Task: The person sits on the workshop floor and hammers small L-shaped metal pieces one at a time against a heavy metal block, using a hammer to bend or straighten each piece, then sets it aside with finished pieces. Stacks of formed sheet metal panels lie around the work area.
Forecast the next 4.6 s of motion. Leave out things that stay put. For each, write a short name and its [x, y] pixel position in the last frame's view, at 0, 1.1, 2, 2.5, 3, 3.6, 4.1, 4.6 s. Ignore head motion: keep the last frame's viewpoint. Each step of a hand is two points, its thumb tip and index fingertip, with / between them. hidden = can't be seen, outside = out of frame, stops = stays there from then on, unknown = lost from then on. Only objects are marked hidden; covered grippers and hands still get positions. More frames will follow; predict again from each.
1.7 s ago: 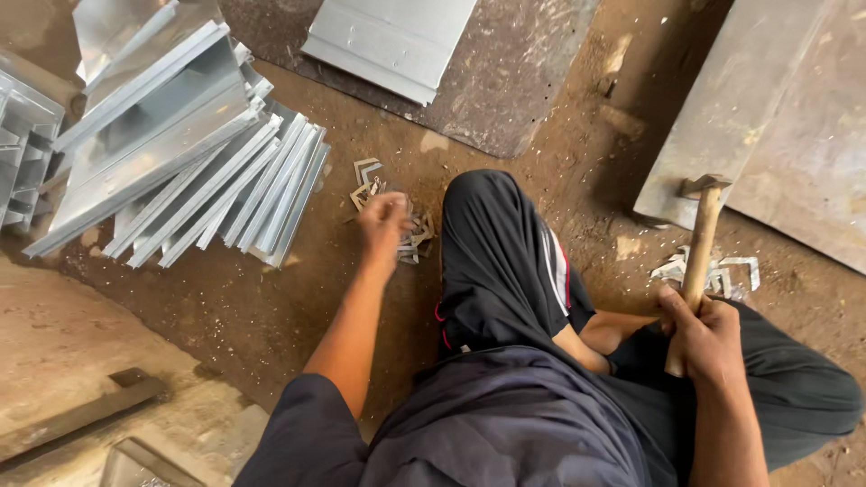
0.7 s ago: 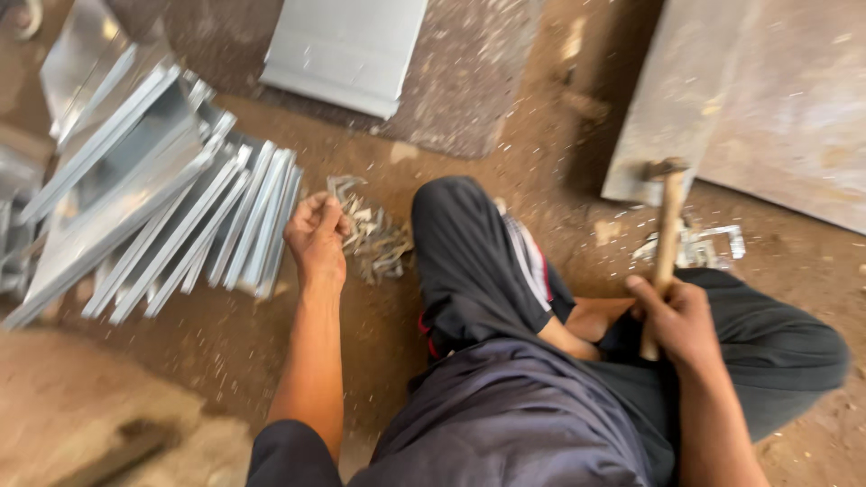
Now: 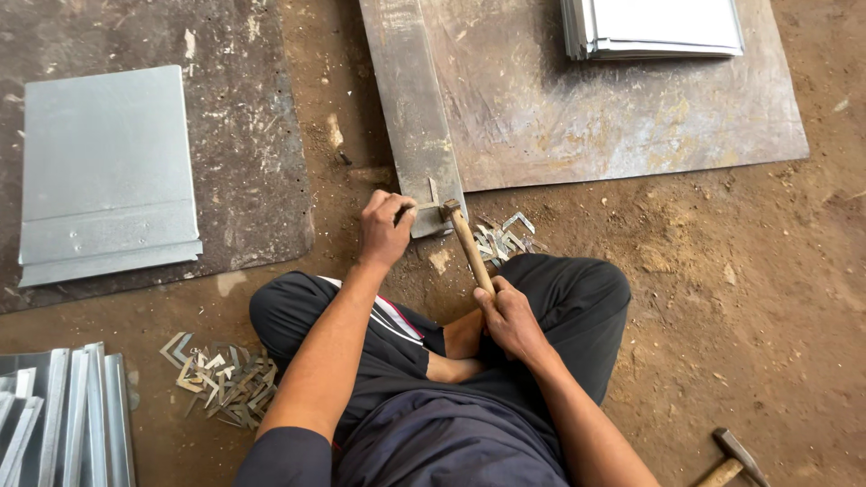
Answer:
wooden-handled hammer: [470, 249] [457, 212] [474, 237] [465, 246] [470, 250] [475, 245] [456, 219] [464, 228]
left hand: [413, 209]/[412, 199] [417, 217]/[409, 216] [413, 205]/[409, 201] [416, 204]/[404, 206] [398, 208]/[394, 193] [407, 263]/[403, 254] [234, 363]/[193, 361] [210, 368]/[198, 373]
right hand: [478, 285]/[491, 305] [468, 258]/[481, 275] [487, 284]/[493, 306] [478, 294]/[490, 312] [483, 295]/[495, 313] [489, 283]/[498, 302] [462, 229]/[470, 244] unknown

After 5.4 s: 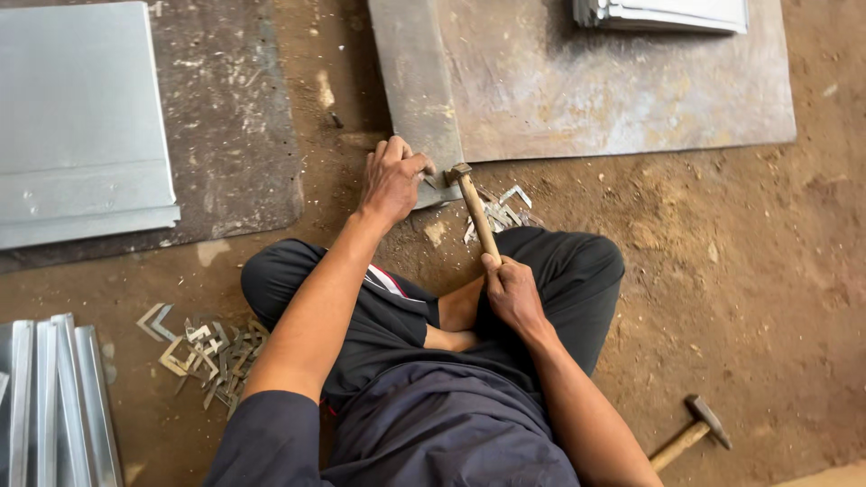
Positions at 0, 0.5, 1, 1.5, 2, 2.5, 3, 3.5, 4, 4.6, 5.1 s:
wooden-handled hammer: [478, 216] [477, 198] [469, 200] [476, 226] [479, 222] [463, 214] [456, 196] [474, 208] [477, 206] [467, 202] [463, 197]
small L-shaped metal piece: [429, 180] [434, 165] [435, 166] [432, 164] [431, 182] [424, 182] [423, 187] [423, 243] hidden hidden hidden
left hand: [420, 177]/[431, 167] [415, 176]/[411, 172] [413, 170]/[411, 166] [413, 169]/[412, 165] [414, 166]/[428, 168] [409, 194]/[394, 176] [411, 192]/[396, 175] [408, 239]/[397, 244] [361, 249]/[364, 238] [211, 383]/[200, 379] [287, 196]/[287, 183]
right hand: [486, 255]/[497, 279] [487, 247]/[494, 270] [482, 249]/[489, 264] [487, 271]/[494, 286] [487, 261]/[495, 284] [478, 260]/[487, 276] [470, 242]/[480, 256] [485, 247]/[496, 265] [487, 247]/[496, 269] [479, 241]/[489, 262] [477, 239]/[487, 256]

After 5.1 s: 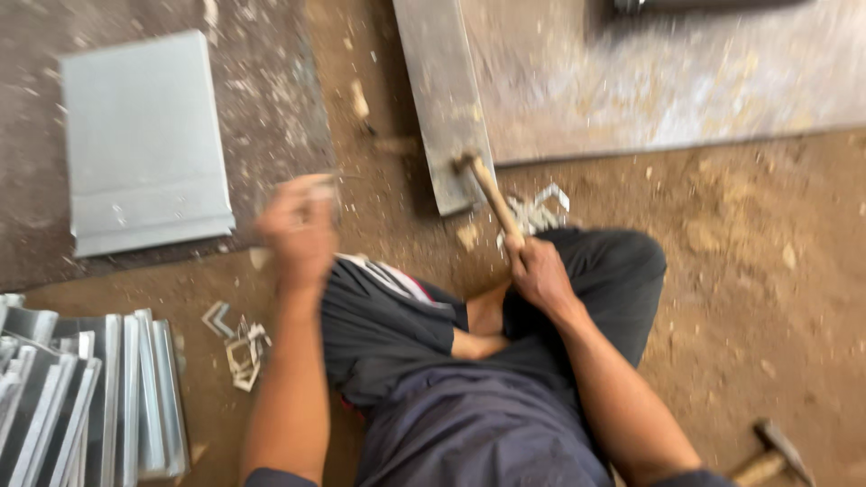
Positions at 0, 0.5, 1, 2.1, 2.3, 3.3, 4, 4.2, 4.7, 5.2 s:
wooden-handled hammer: [494, 199] [517, 189] [504, 187] [516, 169] [514, 178] [513, 195] [492, 187] [501, 209] [510, 222] [486, 206]
small L-shaped metal piece: [332, 180] [468, 156] [459, 153] [463, 161] [464, 162] [470, 178] [469, 181] [469, 180] [467, 179] [457, 179]
left hand: [318, 204]/[318, 192] [455, 184]/[455, 166] [449, 167]/[436, 158] [446, 171]/[423, 148] [449, 173]/[426, 152] [453, 185]/[445, 183] [450, 192]/[443, 189] [450, 189]/[443, 188] [446, 175]/[460, 159] [438, 171]/[430, 170]
right hand: [508, 242]/[521, 259] [518, 212]/[524, 232] [491, 173]/[498, 196] [493, 168]/[499, 186] [492, 174]/[497, 190] [521, 250]/[525, 266] [511, 236]/[519, 247] [514, 253]/[524, 272] [521, 265]/[531, 288] [503, 252]/[513, 269]

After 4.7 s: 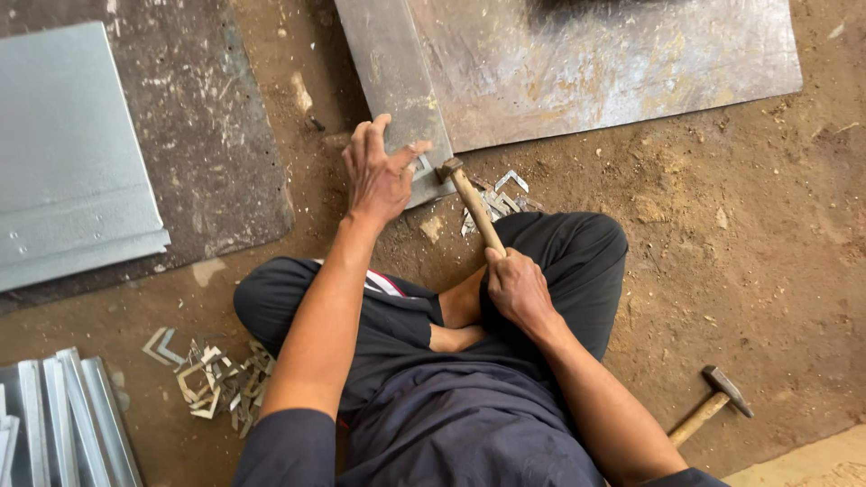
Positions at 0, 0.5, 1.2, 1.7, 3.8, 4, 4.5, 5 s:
wooden-handled hammer: [474, 208] [449, 194] [471, 206] [470, 198] hidden [471, 183] [470, 203] [468, 200]
small L-shaped metal piece: [425, 168] [414, 168] [389, 231] [451, 205] stops
left hand: [403, 165]/[416, 147] [394, 161]/[385, 161] [379, 221]/[383, 212] [407, 245]/[411, 230] [405, 156]/[397, 149] [408, 167]/[405, 149] [404, 172]/[395, 166] [391, 173]/[378, 166]
right hand: [489, 251]/[501, 273] [472, 240]/[483, 256] [487, 247]/[501, 268] [488, 239]/[497, 261] unknown

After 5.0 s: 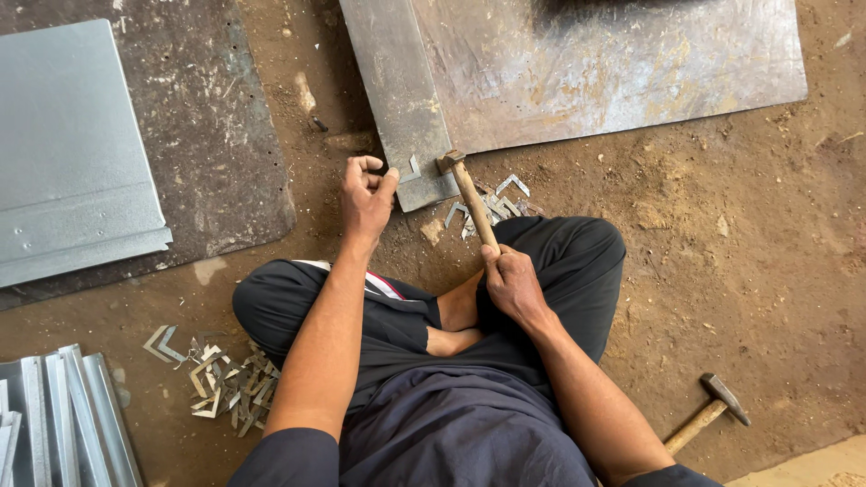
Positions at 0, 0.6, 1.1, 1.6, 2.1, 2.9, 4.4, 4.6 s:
small gray L-shaped metal piece: [414, 172] [268, 156] [248, 190] stops
tarnished L-shaped metal piece: [149, 345] [149, 345] [147, 352] [146, 359] [162, 220] [425, 158] [422, 177] [423, 178]
left hand: [396, 175]/[383, 168] [260, 168]/[260, 174] [148, 300]/[129, 300] [158, 348]/[147, 351] [179, 241]/[178, 240] [403, 158]/[397, 156] [402, 176]/[383, 154] [407, 182]/[396, 178]

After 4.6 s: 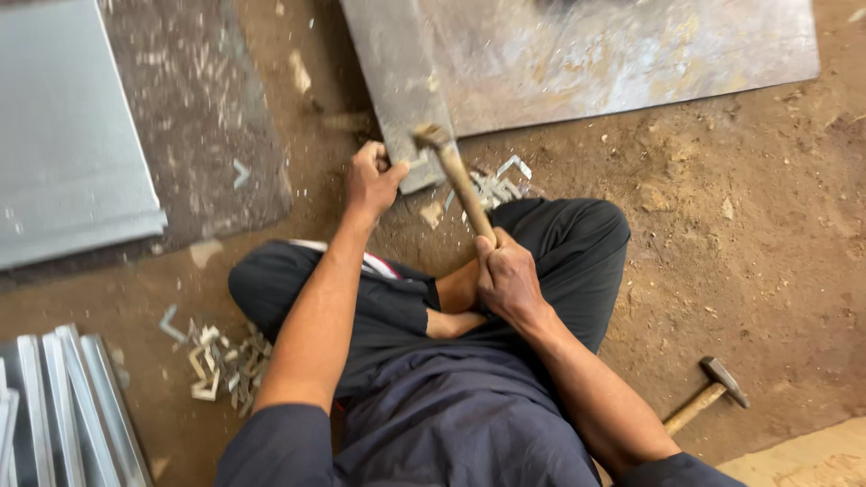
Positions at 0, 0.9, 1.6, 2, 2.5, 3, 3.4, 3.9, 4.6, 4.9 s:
wooden-handled hammer: [461, 184] [466, 179] [464, 174] [464, 177] [460, 168] [485, 178] [459, 162] [450, 141] [478, 182] [469, 173]
tarnished L-shaped metal piece: [421, 160] [408, 227] hidden hidden hidden hidden hidden hidden hidden hidden
small L-shaped metal piece: hidden hidden hidden [182, 366] [390, 136] [423, 134] [424, 136] [425, 135] [415, 139] [414, 139]
left hand: [404, 164]/[393, 159] [394, 221]/[390, 223] [163, 328]/[142, 325] [192, 361]/[180, 361] [377, 151]/[372, 149] [405, 155]/[400, 149] [409, 156]/[399, 153] [409, 154]/[400, 152] [404, 141]/[404, 127] [398, 138]/[382, 133]
right hand: [477, 234]/[487, 252] [483, 218]/[495, 238] [476, 215]/[494, 238] [477, 217]/[494, 241] [479, 213]/[492, 232] [495, 237]/[498, 253] [485, 211]/[491, 222] [473, 196]/[482, 209] [492, 230]/[503, 252] [486, 229]/[496, 250]

